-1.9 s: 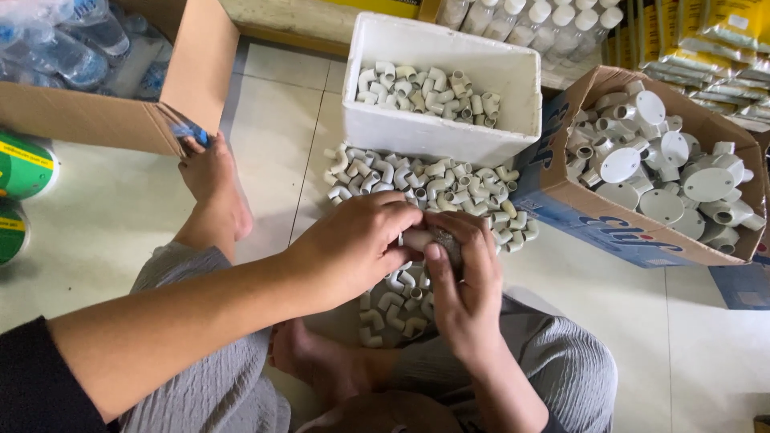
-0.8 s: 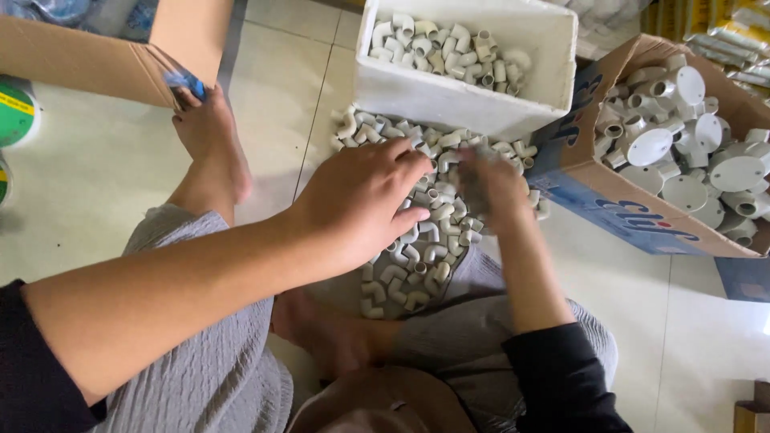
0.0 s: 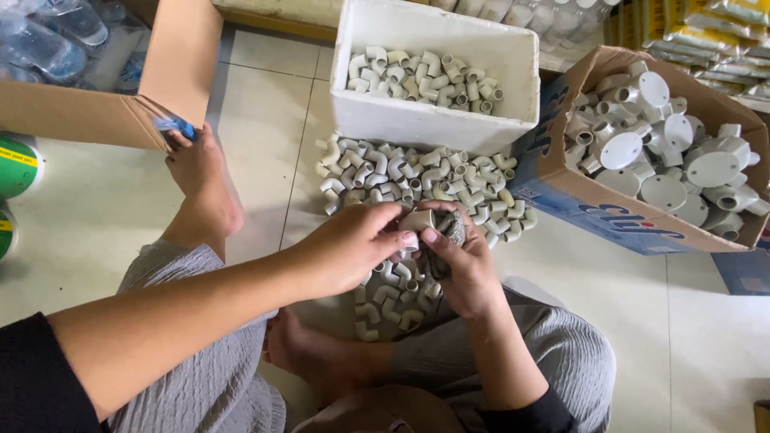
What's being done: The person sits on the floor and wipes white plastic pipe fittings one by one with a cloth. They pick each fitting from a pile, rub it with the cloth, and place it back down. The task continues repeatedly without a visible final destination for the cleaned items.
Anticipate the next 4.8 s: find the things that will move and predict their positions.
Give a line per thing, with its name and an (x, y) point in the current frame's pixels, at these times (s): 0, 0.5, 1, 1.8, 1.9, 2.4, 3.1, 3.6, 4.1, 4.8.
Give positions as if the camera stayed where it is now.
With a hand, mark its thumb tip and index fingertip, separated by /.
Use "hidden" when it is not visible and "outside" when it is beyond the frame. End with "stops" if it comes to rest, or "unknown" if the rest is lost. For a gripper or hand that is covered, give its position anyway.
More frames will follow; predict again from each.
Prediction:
grey cloth: (445, 238) (420, 220) (441, 222) (438, 235) (440, 245) (491, 246) (476, 244) (476, 238) (477, 239) (433, 227)
white plastic elbow fitting: (415, 225) (414, 222) (411, 234) (419, 234) (424, 241) (441, 209) (441, 224) (429, 242) (427, 214) (425, 256)
left hand: (407, 244)/(403, 245) (409, 242)/(404, 233) (416, 222)/(422, 229) (419, 248)/(413, 236) (415, 255)/(410, 238) (423, 230)/(439, 179) (444, 259)/(444, 219) (432, 269)/(420, 236) (410, 198)/(426, 245) (421, 249)/(403, 261)
right hand: (423, 230)/(423, 203) (436, 223)/(417, 207) (435, 235)/(423, 225) (459, 214)/(439, 203) (442, 209)/(420, 221) (503, 213)/(480, 226) (457, 235)/(472, 206) (454, 227)/(477, 221) (515, 248)/(512, 222) (430, 185)/(416, 187)

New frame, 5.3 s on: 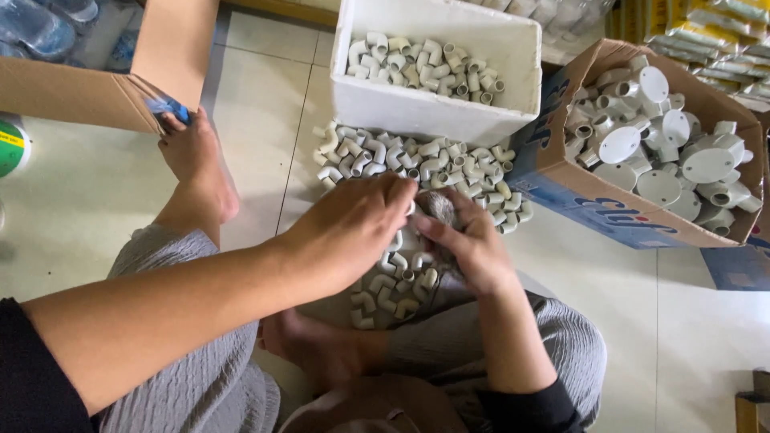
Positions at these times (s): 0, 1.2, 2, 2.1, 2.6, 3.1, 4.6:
grey cloth: (439, 223) (441, 253) (452, 210) (448, 206) (457, 214) (458, 249) (457, 246)
white plastic elbow fitting: hidden (417, 230) (436, 213) (432, 209) (425, 192) (436, 221) (435, 229)
left hand: (400, 221)/(401, 198) (401, 234)/(408, 218) (430, 224)/(423, 223) (436, 207)/(432, 213) (421, 182)/(413, 201) (435, 232)/(432, 211) (444, 245)/(436, 249)
right hand: (408, 223)/(410, 204) (426, 229)/(416, 223) (451, 216)/(447, 191) (429, 225)/(443, 192) (443, 209)/(448, 197) (447, 242)/(440, 217) (450, 251)/(447, 232)

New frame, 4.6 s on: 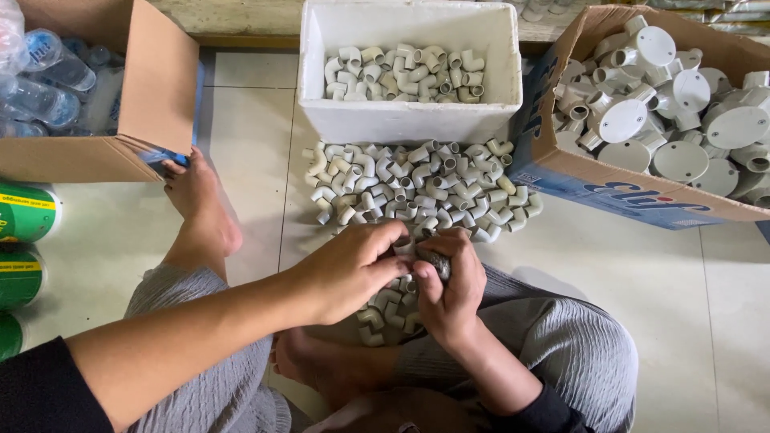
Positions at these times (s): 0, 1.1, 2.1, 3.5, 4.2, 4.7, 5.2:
grey cloth: (433, 262) (414, 247) (468, 149) (417, 236) (426, 280) (443, 220) (445, 245)
white plastic elbow fitting: (405, 248) (404, 251) (469, 65) hidden hidden hidden hidden
white plastic elbow fitting: hidden hidden hidden (399, 226) (408, 243) (415, 223) (429, 243)
left hand: (412, 266)/(408, 269) (413, 243)/(395, 284) (365, 242)/(344, 207) (389, 198)/(389, 220) (406, 221)/(405, 230) (404, 245)/(400, 222) (409, 247)/(408, 236)
right hand: (422, 270)/(425, 247) (445, 234)/(412, 226) (465, 109)/(444, 131) (436, 217)/(416, 198) (422, 229)/(400, 237) (465, 197)/(435, 179) (431, 268)/(431, 236)

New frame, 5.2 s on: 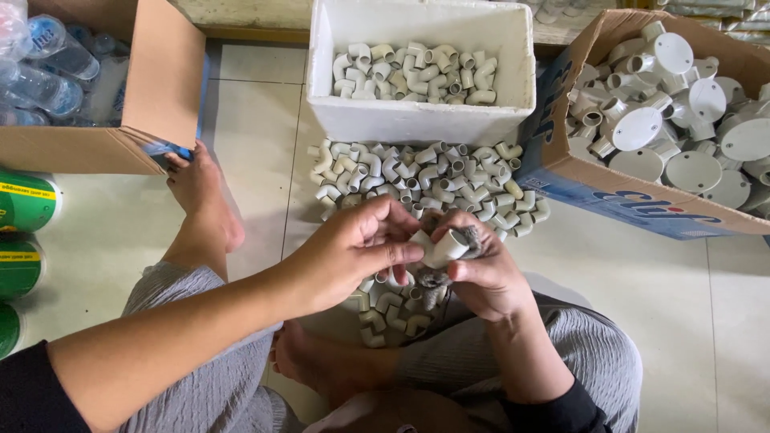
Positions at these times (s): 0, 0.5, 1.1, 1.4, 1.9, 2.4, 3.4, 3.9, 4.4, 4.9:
grey cloth: (455, 250) (428, 240) (443, 226) (445, 234) (436, 243) (431, 243) (432, 224) (454, 228) (447, 230) (438, 240)
white plastic elbow fitting: (439, 248) (401, 209) (420, 256) (406, 233) (401, 237) (393, 228) hidden hidden hidden hidden
white plastic elbow fitting: hidden hidden hidden hidden hidden hidden hidden (405, 230) (438, 239) (424, 238)
left hand: (419, 251)/(418, 240) (402, 223)/(405, 206) (408, 269)/(416, 248) (405, 249)/(406, 227) (392, 219)/(387, 264) (384, 209)/(392, 259) (377, 214)/(376, 230) (402, 238)/(395, 228) (437, 258)/(432, 232) (431, 250)/(417, 232)
right hand: (440, 273)/(441, 240) (401, 258)/(420, 208) (425, 230)/(432, 206) (430, 241)/(440, 201) (404, 253)/(422, 225) (426, 225)/(425, 211) (434, 233)/(437, 219) (443, 232)/(437, 192) (448, 204)/(442, 182) (453, 217)/(437, 206)

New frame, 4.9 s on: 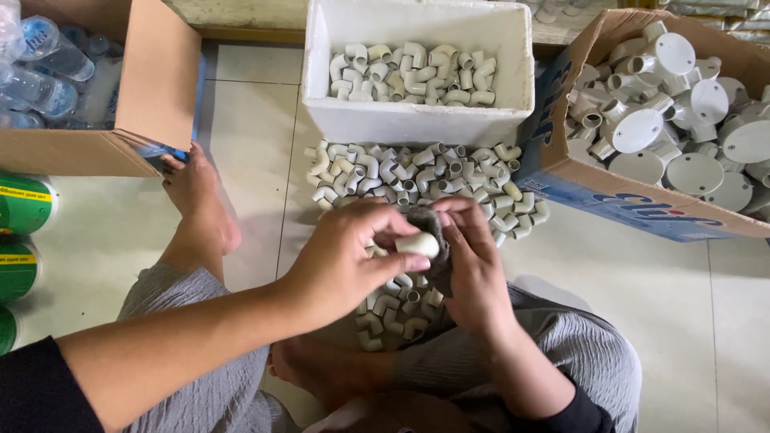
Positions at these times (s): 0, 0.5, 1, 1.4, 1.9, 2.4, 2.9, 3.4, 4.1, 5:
grey cloth: (433, 247) (469, 285) (421, 238) (437, 233) (439, 250) (435, 235) (439, 241) (450, 268) (479, 138) (356, 246)
white plastic elbow fitting: (419, 245) (435, 251) (400, 234) (417, 253) (428, 234) (405, 225) (407, 240) (418, 243) (460, 90) hidden
left hand: (425, 258)/(411, 239) (430, 266)/(425, 236) (412, 233)/(402, 243) (431, 263)/(420, 261) (418, 258)/(416, 236) (412, 247)/(404, 229) (393, 255)/(398, 236) (408, 254)/(406, 238) (363, 203)/(378, 216) (352, 283)/(338, 266)
right hand: (448, 223)/(432, 212) (452, 234)/(424, 263) (408, 245)/(414, 211) (431, 220)/(423, 217) (448, 209)/(412, 216) (420, 234)/(427, 202) (416, 253)/(416, 230) (434, 214)/(409, 252) (479, 118)/(477, 105) (373, 253)/(378, 229)

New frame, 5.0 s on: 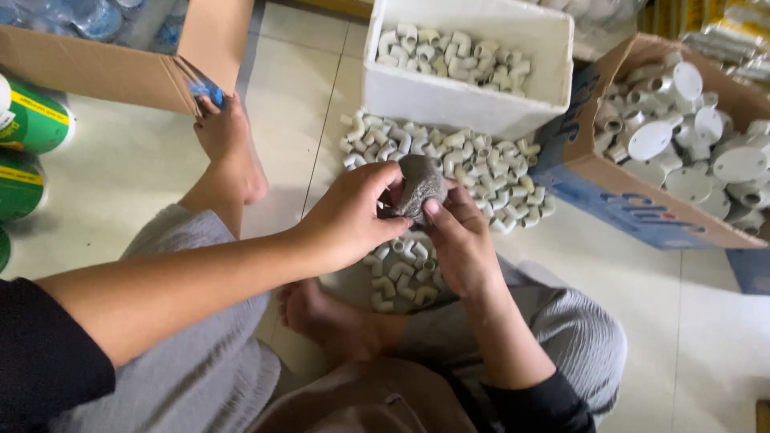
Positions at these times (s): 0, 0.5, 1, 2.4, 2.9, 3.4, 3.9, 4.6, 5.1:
grey cloth: (417, 189) (497, 219) (464, 226) (436, 244) (441, 243) (442, 237) (439, 250) (453, 236) (443, 237)
white plastic elbow fitting: hidden hidden hidden (419, 227) (415, 236) (427, 243) (412, 246) (431, 247) (416, 243)
left hand: (414, 219)/(401, 203) (457, 244)/(447, 227) (398, 242)/(394, 238) (413, 225)/(417, 217) (412, 227)/(415, 227) (442, 252)/(437, 231) (409, 235)/(409, 231) (432, 234)/(437, 258) (404, 235)/(397, 265)
right hand: (430, 198)/(434, 179) (509, 212)/(502, 219) (443, 225)/(444, 224) (440, 226)/(431, 227) (418, 243)/(428, 229) (431, 233)/(422, 228) (424, 247)/(421, 231) (441, 222)/(436, 222) (439, 234)/(433, 212)

